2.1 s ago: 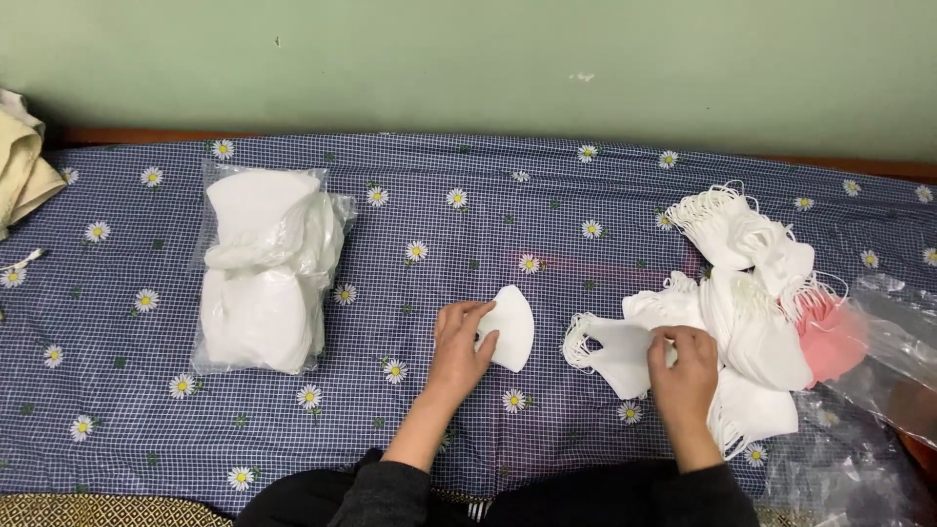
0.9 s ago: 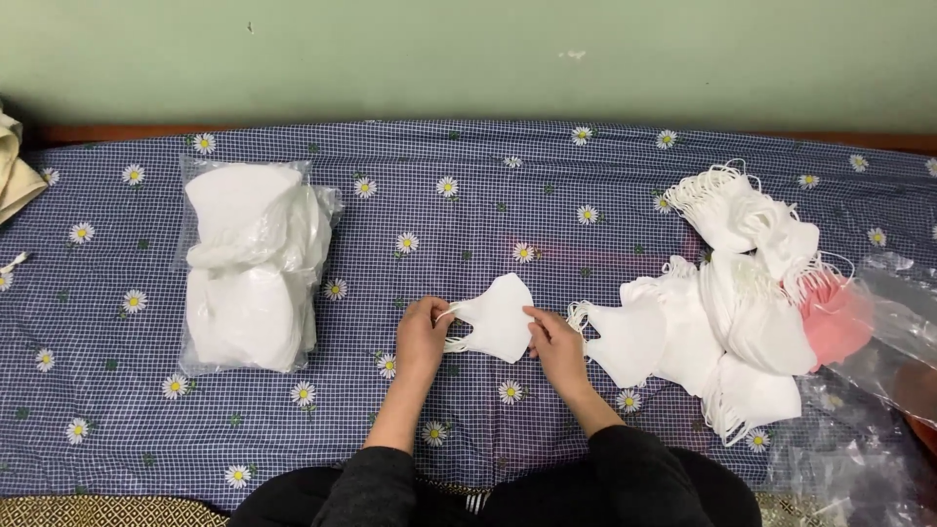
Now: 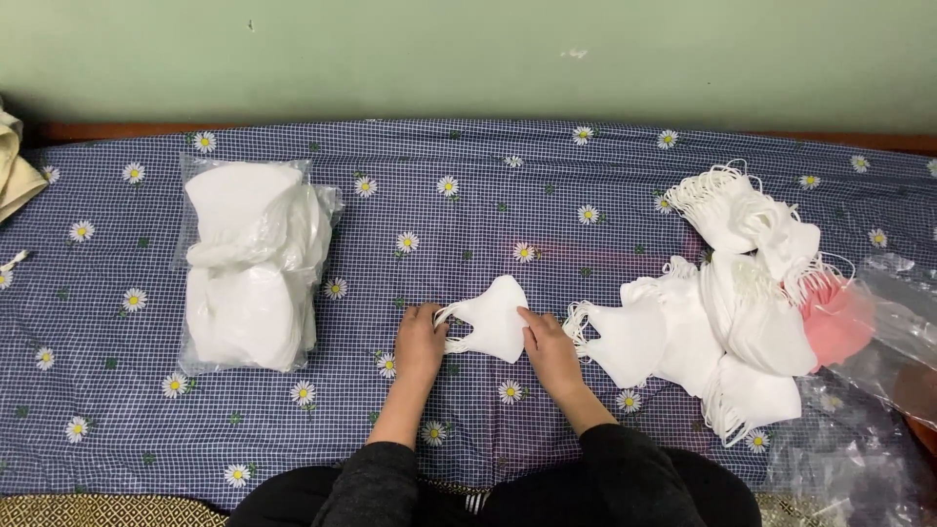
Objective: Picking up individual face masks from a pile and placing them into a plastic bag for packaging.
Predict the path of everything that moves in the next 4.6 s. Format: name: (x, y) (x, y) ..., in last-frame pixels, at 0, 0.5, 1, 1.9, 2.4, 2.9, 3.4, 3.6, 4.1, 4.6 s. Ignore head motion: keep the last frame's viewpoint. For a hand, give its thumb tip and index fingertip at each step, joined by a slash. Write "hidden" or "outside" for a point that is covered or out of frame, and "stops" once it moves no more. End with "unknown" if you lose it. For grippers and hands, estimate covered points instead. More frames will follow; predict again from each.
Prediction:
white face mask: (628, 341) (628, 341) (622, 342) (502, 329) (495, 317) stops
white face mask: hidden hidden hidden (627, 341) (627, 341) (627, 341) (627, 341) (627, 341) (613, 345) (595, 351)
left hand: (446, 327)/(439, 312) (458, 315)/(445, 294) (463, 316)/(451, 289) (477, 322)/(471, 316) (454, 316)/(449, 302) (446, 326)/(442, 309) (456, 321)/(438, 296) (457, 312)/(442, 289) (458, 315)/(447, 291) (510, 342)/(507, 300)
right hand: (528, 331)/(521, 307) (662, 335)/(680, 317) (644, 333)/(648, 328) (531, 343)/(536, 306) (524, 329)/(522, 303) (522, 331)/(519, 303) (575, 319)/(577, 296) (649, 332)/(663, 316) (645, 339)/(655, 335) (620, 351)/(624, 345)

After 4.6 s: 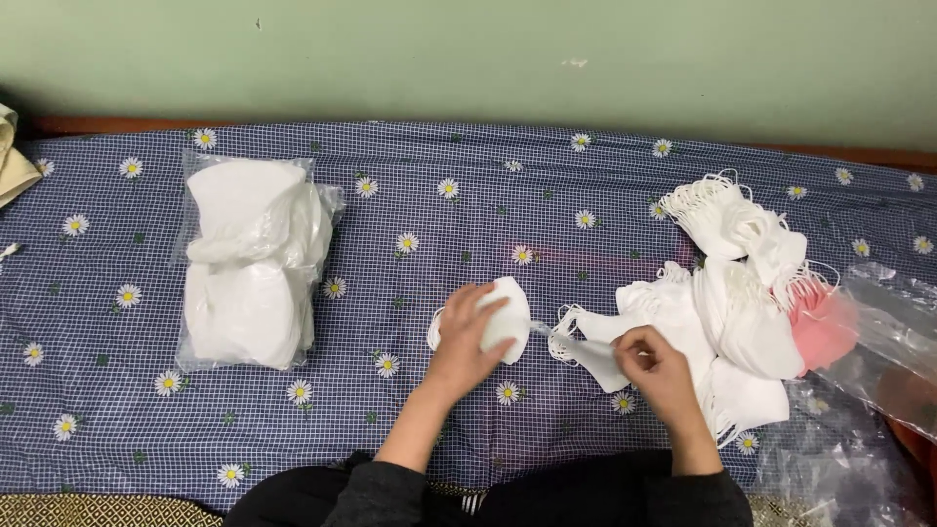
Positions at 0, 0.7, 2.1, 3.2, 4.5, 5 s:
white face mask: (591, 353) (505, 336) (504, 316) stops
left hand: (509, 343)/(506, 301) (466, 316)/(464, 310) (455, 322)/(444, 299) (473, 318)/(473, 296) (496, 334)/(500, 314) (497, 338)/(501, 318)
right hand: (615, 354)/(619, 349) (537, 338)/(533, 322) (559, 308)/(556, 290) (631, 345)/(637, 342) (626, 345)/(644, 322) (628, 348)/(644, 325)

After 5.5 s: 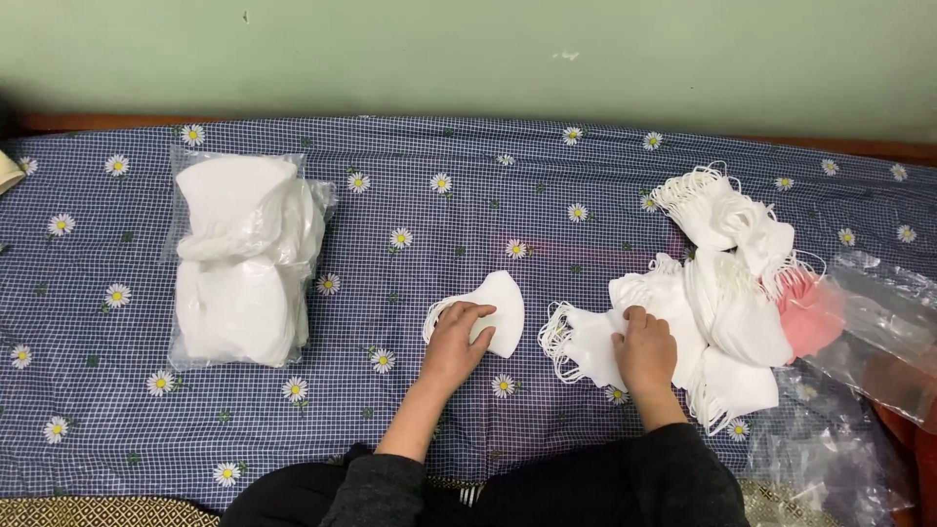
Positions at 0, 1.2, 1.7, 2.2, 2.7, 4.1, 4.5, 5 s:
white face mask: (596, 344) (593, 344) (557, 365) (493, 317) (490, 308) stops
white face mask: hidden hidden hidden (600, 341) (600, 341) (600, 341) (591, 345) (562, 356)
left hand: (490, 333)/(493, 313) (492, 336)/(495, 314) (538, 375)/(521, 326) (453, 313)/(445, 309) (445, 310)/(437, 299) (450, 306)/(443, 288) (455, 309)/(448, 289) (533, 370)/(516, 309)
right hand: (619, 337)/(631, 317) (616, 336)/(619, 329) (576, 351)/(587, 339) (519, 323)/(513, 310) (516, 322)/(509, 301) (617, 342)/(632, 329) (616, 344)/(625, 334) (592, 346)/(589, 338)

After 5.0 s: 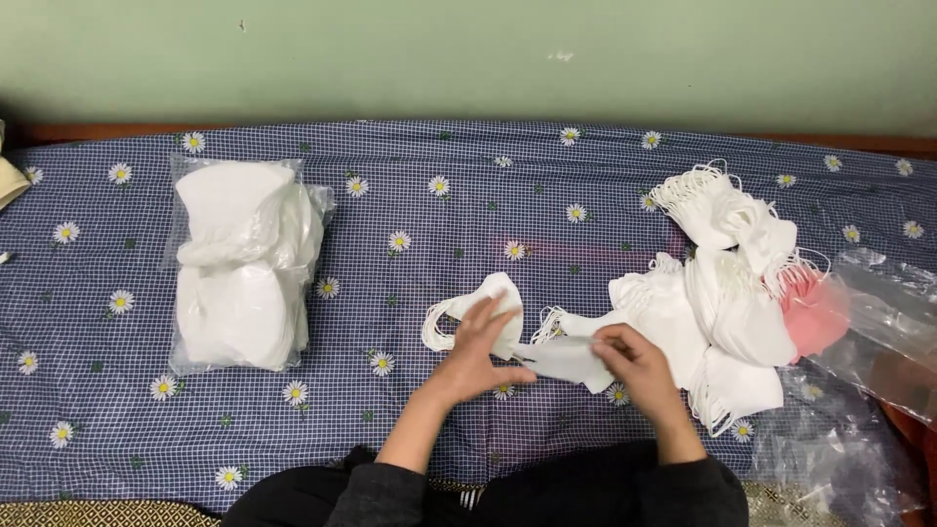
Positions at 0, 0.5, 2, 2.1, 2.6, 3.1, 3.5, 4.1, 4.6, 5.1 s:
white face mask: (565, 359) (502, 323) (490, 311) stops
white face mask: hidden (592, 343) (592, 343) (592, 343) (592, 343) (592, 343) (583, 346) (577, 346) (577, 338) (526, 373)
left hand: (535, 374)/(518, 312) (456, 311)/(451, 308) (449, 320)/(429, 293) (449, 314)/(429, 287) (451, 310)/(437, 287) (454, 314)/(443, 290) (456, 314)/(445, 291) (458, 315)/(446, 291) (495, 333)/(486, 295) (525, 371)/(508, 329)
right hand: (596, 348)/(593, 340) (536, 322)/(536, 313) (557, 309)/(551, 290) (597, 312)/(597, 293) (608, 344)/(629, 328) (609, 342)/(620, 332) (611, 333)/(612, 318) (610, 332)/(599, 307) (619, 329)/(617, 325) (557, 347)/(551, 338)

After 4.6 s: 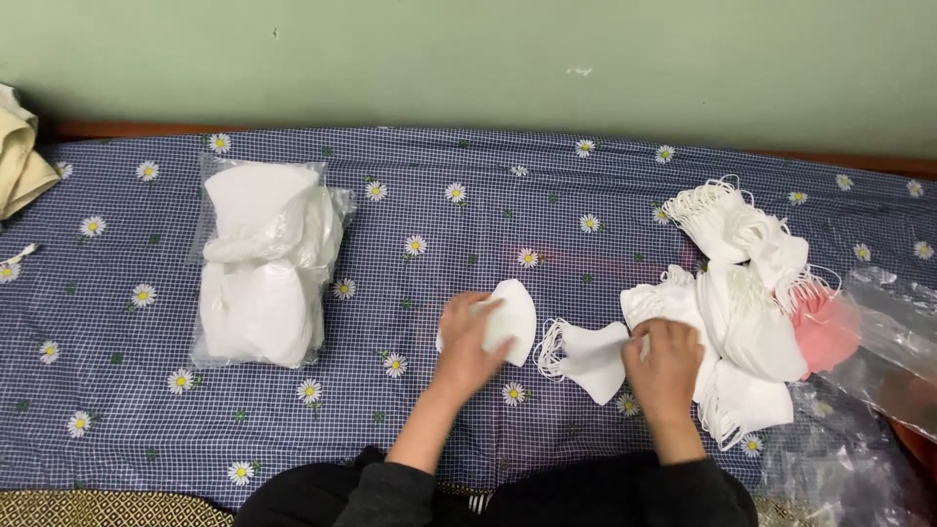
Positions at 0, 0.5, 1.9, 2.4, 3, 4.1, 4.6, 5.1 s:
white face mask: (594, 348) (541, 380) (499, 315) stops
white face mask: hidden hidden (601, 353) (601, 353) (601, 353) (583, 353) (590, 353) (549, 370)
left hand: (511, 342)/(503, 304) (541, 379)/(524, 338) (443, 316)/(443, 311) (451, 331)/(440, 303) (456, 332)/(438, 305) (465, 327)/(459, 303) (468, 328)/(462, 303) (525, 376)/(521, 351)
right hand: (635, 342)/(633, 338) (572, 357)/(567, 349) (533, 329)/(528, 307) (527, 330)/(516, 308) (540, 326)/(536, 293) (597, 350)/(626, 320) (614, 349)/(622, 330) (572, 366)/(568, 340)

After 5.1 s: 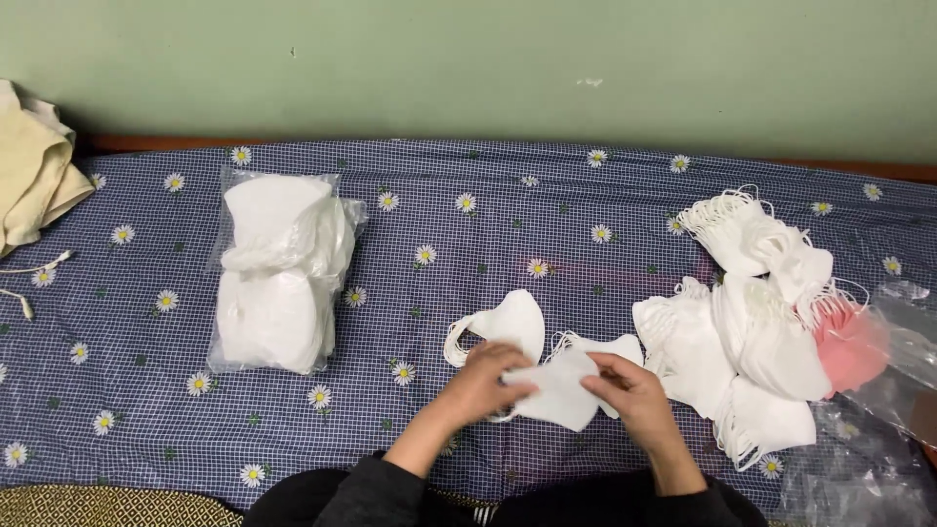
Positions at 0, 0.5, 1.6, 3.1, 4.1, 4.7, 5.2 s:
white face mask: (559, 388) (521, 340) (506, 331) stops
white face mask: hidden (609, 370) (609, 370) (609, 370) (601, 370) (592, 375) (521, 347)
left hand: (534, 394)/(531, 368) (469, 340)/(467, 330) (450, 347)/(448, 320) (477, 344)/(463, 310) (480, 347)/(466, 308) (532, 373)/(523, 317) (491, 344)/(487, 337)
right hand: (585, 385)/(581, 357) (556, 352)/(557, 322) (536, 350)/(531, 322) (614, 374)/(638, 357) (640, 355)/(638, 339) (630, 359)/(625, 346) (556, 357)/(553, 343)

